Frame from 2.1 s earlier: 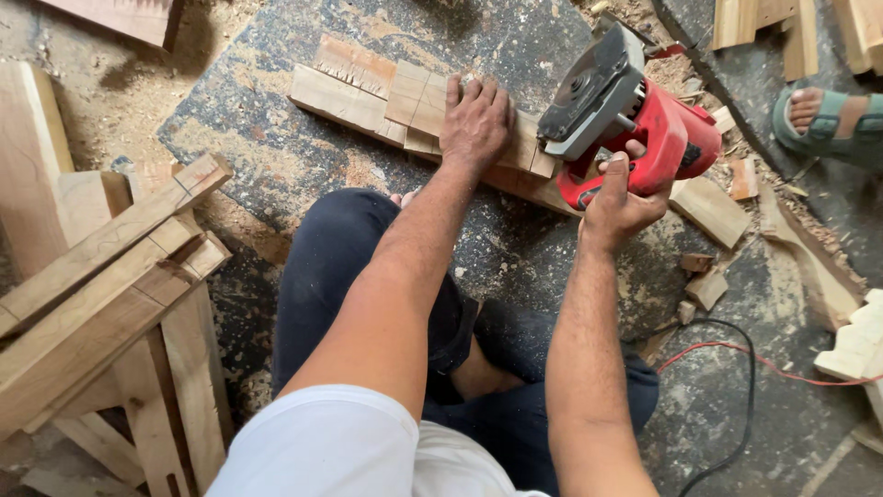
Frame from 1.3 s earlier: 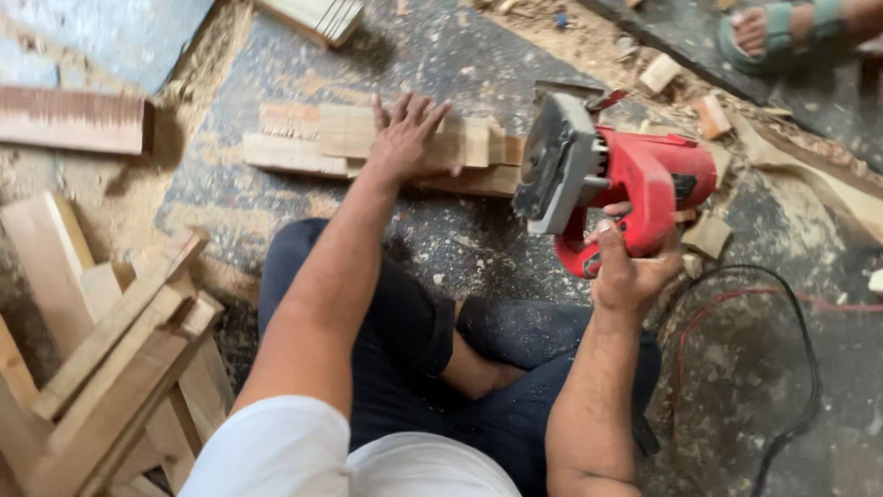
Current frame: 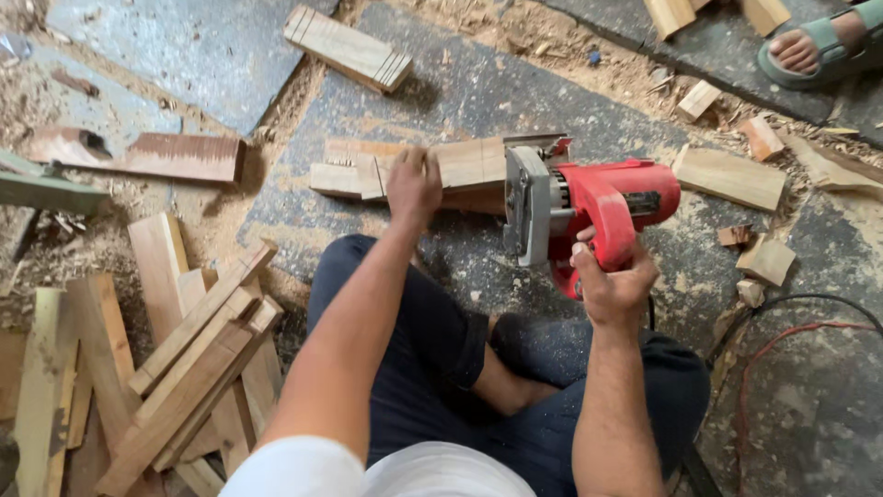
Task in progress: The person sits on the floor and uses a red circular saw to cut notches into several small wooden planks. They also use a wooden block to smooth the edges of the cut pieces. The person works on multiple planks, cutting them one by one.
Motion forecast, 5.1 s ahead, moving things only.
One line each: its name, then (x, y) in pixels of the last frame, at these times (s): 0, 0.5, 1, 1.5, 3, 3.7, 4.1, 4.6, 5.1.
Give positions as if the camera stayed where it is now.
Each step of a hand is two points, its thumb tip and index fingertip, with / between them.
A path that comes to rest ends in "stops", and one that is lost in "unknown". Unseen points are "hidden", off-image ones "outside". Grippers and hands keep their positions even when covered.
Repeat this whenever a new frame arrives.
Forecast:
red circular saw: (586, 207) (563, 206) (558, 201) (559, 191) (560, 111) (635, 221) (637, 240) (635, 232) (641, 231)
left hand: (429, 158)/(428, 154) (462, 150)/(453, 151) (471, 148)/(462, 143) (471, 148)/(462, 140) (468, 147)/(462, 148) (451, 148)/(442, 149) (437, 198)/(425, 141) (427, 173)/(432, 157) (431, 170)/(441, 152)
right hand: (579, 245)/(588, 235) (575, 248)/(581, 240) (577, 245)/(578, 244) (576, 233)/(581, 229) (567, 134)/(579, 121) (674, 253)/(674, 246) (670, 280)/(668, 276) (680, 274)/(676, 261) (691, 273)/(684, 261)

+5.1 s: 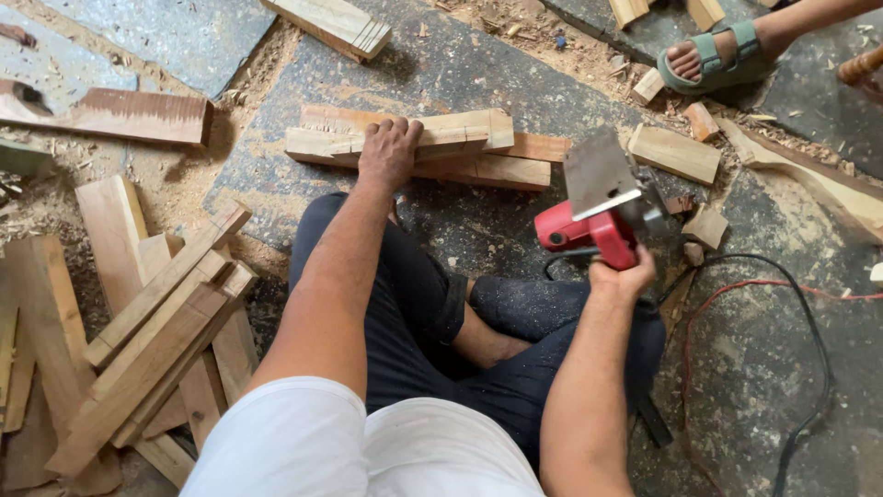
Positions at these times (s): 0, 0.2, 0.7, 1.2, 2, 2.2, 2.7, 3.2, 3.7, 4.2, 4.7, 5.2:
red circular saw: (600, 204) (618, 208) stops
short pale notched plank: (411, 144) (414, 145) (376, 64) (303, 27) outside stops
short pale plank with pencil lines: (453, 127) (453, 127) (453, 127) (453, 127) (453, 127) (453, 127) (453, 127) (453, 127) (453, 127) (453, 127) (438, 133) (458, 151)
left hand: (406, 143)/(417, 125) (414, 142)/(424, 124) (376, 94)/(362, 87) (310, 36)/(288, 35) (335, 71)/(310, 74) (334, 56)/(309, 64) (338, 58)/(320, 41) (445, 158)/(438, 136) (439, 261)/(436, 246) (440, 284)/(429, 265) (431, 182)/(436, 125) (402, 189)/(423, 126)
right hand: (642, 242)/(636, 231) (666, 232)/(655, 218) (595, 296)/(612, 279) (484, 339)/(483, 320) (465, 351)/(464, 332) (467, 353)/(466, 338) (460, 347)/(461, 338) (459, 287)/(468, 275) (461, 263)/(488, 258) (462, 282)/(479, 278) (475, 196)/(460, 131) (483, 198)/(476, 127)

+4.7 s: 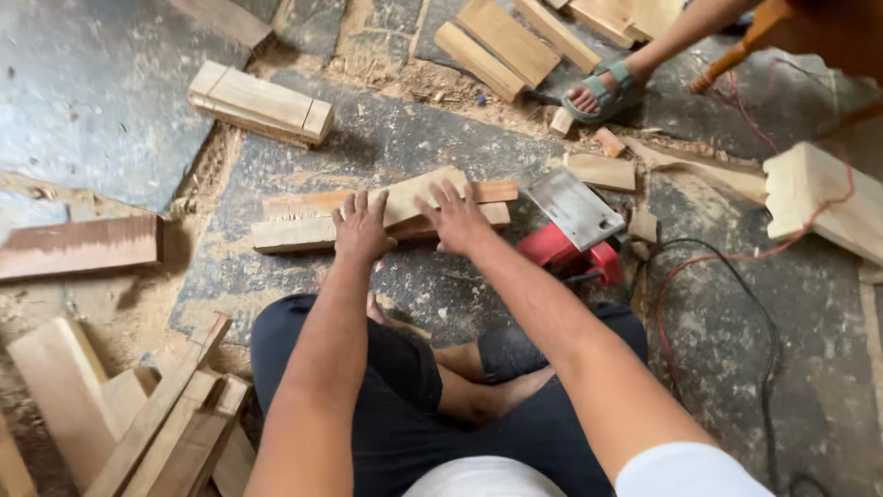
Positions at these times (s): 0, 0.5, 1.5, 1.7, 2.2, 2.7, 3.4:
left hand: (394, 243)/(387, 190) (366, 255)/(372, 193) (394, 240)/(378, 202) (420, 257)/(405, 256) (447, 323)/(442, 312) (459, 319)/(452, 312) (474, 320)/(466, 304)
right hand: (439, 246)/(412, 192) (443, 245)/(423, 184) (412, 357)/(412, 318) (432, 336)/(435, 307) (450, 323)/(441, 304) (453, 322)/(454, 309) (469, 316)/(468, 305)

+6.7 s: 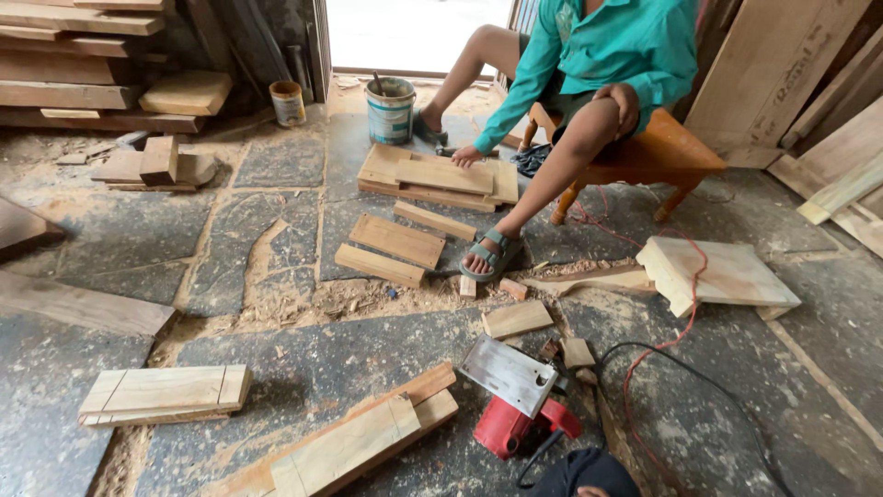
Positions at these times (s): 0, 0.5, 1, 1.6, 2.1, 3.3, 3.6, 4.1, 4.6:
red circular saw: (516, 395) (516, 395) (516, 395) (516, 395) (501, 383) (428, 427) (412, 439) (415, 434) (404, 436)
short pale plank with pencil lines: (346, 447) (346, 447) (346, 447) (346, 447) (337, 435) (319, 451) (322, 449) (318, 449) (325, 446)

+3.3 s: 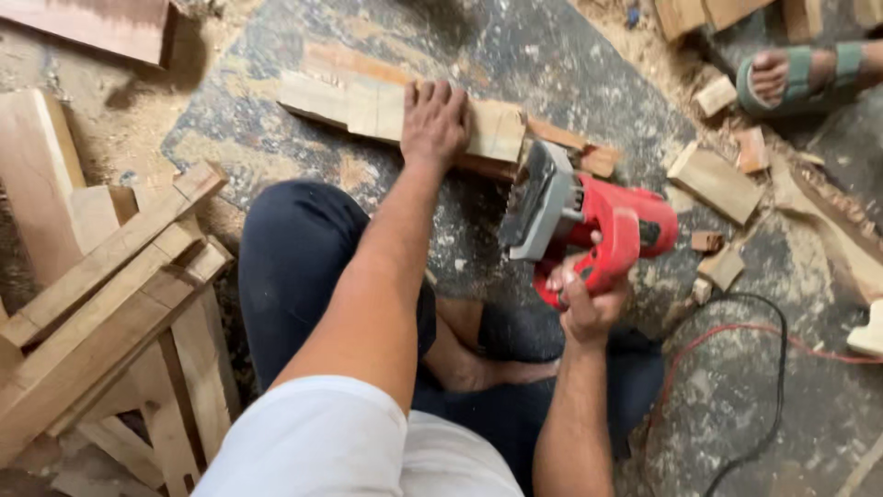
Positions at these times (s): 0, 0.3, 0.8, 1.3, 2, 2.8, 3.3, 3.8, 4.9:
red circular saw: (586, 218) (547, 206) (543, 203) (530, 193) (526, 185) (531, 158) (571, 83) (544, 194) (568, 181)
left hand: (467, 106)/(458, 98) (470, 108)/(463, 101) (470, 73)/(472, 63) (477, 106)/(475, 99) (481, 104)/(477, 97) (483, 106)/(480, 102) (475, 102)/(474, 97) (477, 100)/(471, 97) (474, 95)/(464, 96)
right hand: (569, 271)/(598, 231) (551, 271)/(573, 242) (553, 256)/(564, 245) (561, 255)/(570, 250) (561, 245)/(568, 242) (569, 215)/(581, 208) (589, 131)/(606, 115) (564, 251)/(574, 240) (575, 244)/(589, 230)

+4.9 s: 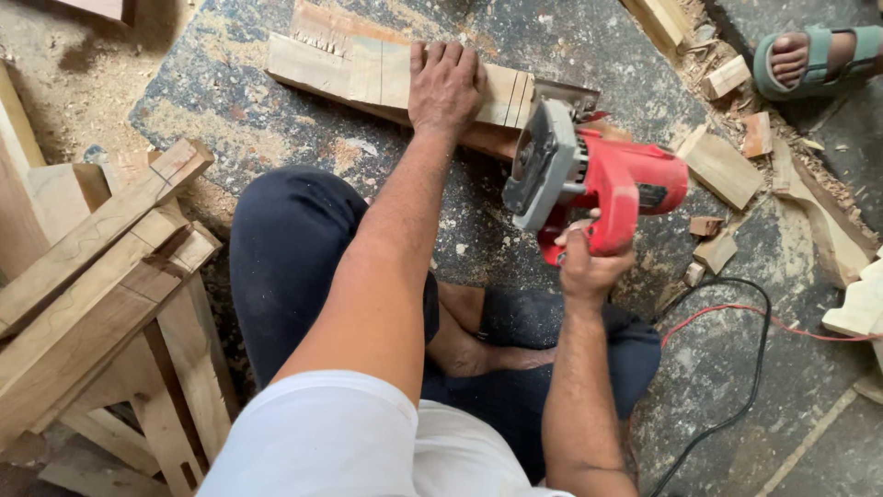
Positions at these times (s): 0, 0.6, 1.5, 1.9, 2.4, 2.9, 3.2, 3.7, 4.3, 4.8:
red circular saw: (590, 173) (612, 81) (626, 236) (623, 228) (631, 226) (585, 200) (567, 163) (572, 149) (569, 143) (573, 128)
short pale plank with pencil lines: (441, 84) (443, 86) (408, 80) (472, 57) (405, 56) (418, 65) (428, 70) (431, 67) stops
left hand: (477, 63)/(466, 64) (480, 62)/(468, 64) (425, 89)/(440, 54) (462, 74)/(455, 49) (378, 53)/(369, 72) (443, 52)/(441, 35) (458, 51)/(452, 44) (466, 52)/(460, 41) stops
right hand: (579, 228)/(595, 214) (610, 126)/(622, 112) (631, 284)/(645, 269) (631, 273)/(643, 259) (616, 280)/(643, 261) (584, 259)/(601, 235) (570, 214)/(585, 195) (575, 201)/(585, 192) (575, 197)/(585, 185) (580, 180)/(590, 170)

